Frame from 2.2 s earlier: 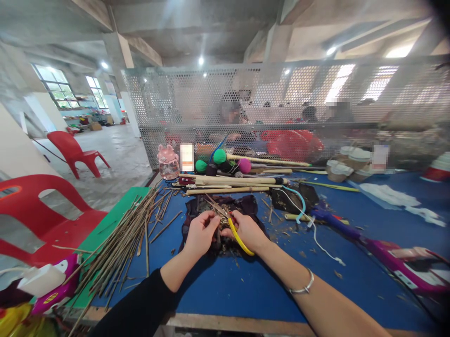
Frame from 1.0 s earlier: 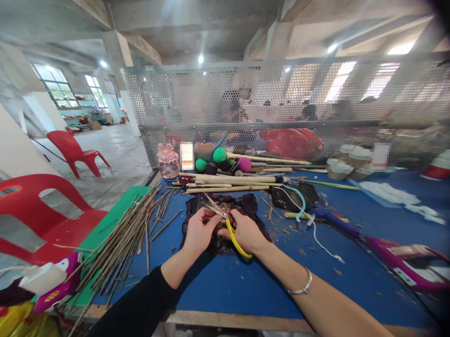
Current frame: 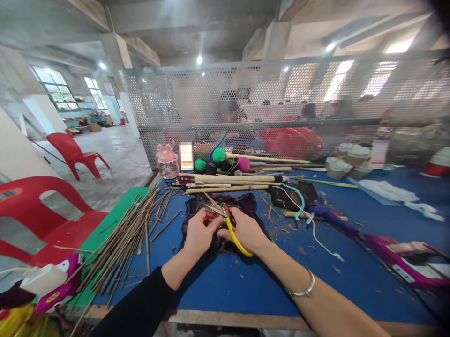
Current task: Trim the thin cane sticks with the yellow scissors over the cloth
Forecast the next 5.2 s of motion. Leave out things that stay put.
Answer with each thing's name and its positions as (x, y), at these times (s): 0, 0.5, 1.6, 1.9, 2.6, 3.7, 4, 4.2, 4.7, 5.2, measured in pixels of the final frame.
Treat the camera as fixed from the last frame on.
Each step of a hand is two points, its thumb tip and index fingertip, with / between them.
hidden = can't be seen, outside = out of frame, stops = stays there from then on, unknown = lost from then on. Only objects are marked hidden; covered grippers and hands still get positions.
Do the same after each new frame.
right hand: (220, 233)/(227, 218) (219, 228)/(230, 225) (218, 235)/(224, 216) (218, 234)/(226, 217) (221, 226)/(231, 221) (223, 224)/(233, 218) (222, 228)/(231, 214) (221, 230)/(229, 214) (216, 229)/(228, 217) (221, 223)/(232, 219)

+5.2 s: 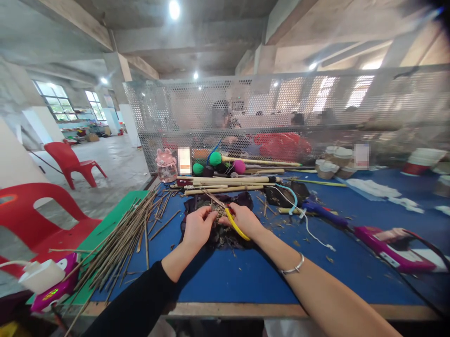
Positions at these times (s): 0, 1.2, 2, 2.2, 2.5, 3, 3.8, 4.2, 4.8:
right hand: (219, 220)/(229, 217) (216, 230)/(220, 215) (214, 231)/(222, 216) (215, 230)/(223, 217) (215, 227)/(226, 219) (217, 224)/(226, 216) (215, 228)/(226, 220) (218, 225)/(222, 220) (217, 229)/(224, 215)

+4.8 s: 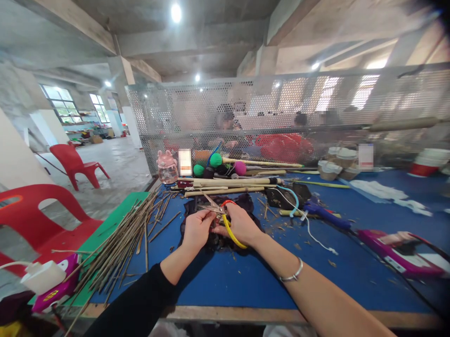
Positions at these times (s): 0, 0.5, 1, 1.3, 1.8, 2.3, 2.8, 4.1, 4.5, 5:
yellow-handled scissors: (225, 219) (225, 219) (225, 217) (224, 220) (225, 219) (225, 219) (226, 216) (285, 235) (290, 239) (239, 213)
left hand: (215, 213)/(219, 218) (214, 212)/(218, 215) (213, 210)/(215, 213) (215, 211)/(214, 214) (217, 213)/(219, 212) (215, 211)/(216, 213) (215, 212)/(212, 213) (191, 222)/(190, 223) (218, 246)/(214, 242) (215, 235)/(205, 232)
right hand: (216, 230)/(224, 216) (216, 228)/(225, 219) (216, 225)/(226, 221) (216, 229)/(223, 219) (216, 227)/(223, 216) (216, 226)/(225, 217) (218, 221)/(229, 220) (274, 225)/(276, 224) (279, 225)/(281, 227) (234, 218)/(241, 214)

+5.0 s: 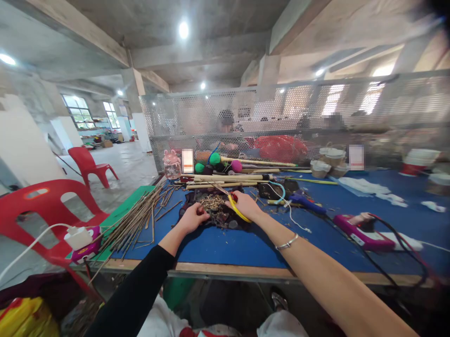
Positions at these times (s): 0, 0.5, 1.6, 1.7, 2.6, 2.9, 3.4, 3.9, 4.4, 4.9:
yellow-handled scissors: (231, 200) (234, 203) (233, 198) (230, 194) (220, 208) stops
left hand: (210, 216)/(202, 214) (206, 220)/(199, 219) (193, 193)/(196, 195) (196, 192)/(203, 194) (213, 200)/(216, 199) (216, 202)/(220, 199) (214, 200)/(219, 199) (212, 202)/(215, 202) (215, 204)/(218, 203) (213, 204)/(216, 206)
right hand: (227, 204)/(233, 201) (229, 204)/(236, 203) (226, 196)/(231, 199) (223, 195)/(229, 199) (216, 211)/(222, 200) (215, 212)/(223, 201) (213, 210)/(224, 206) stops

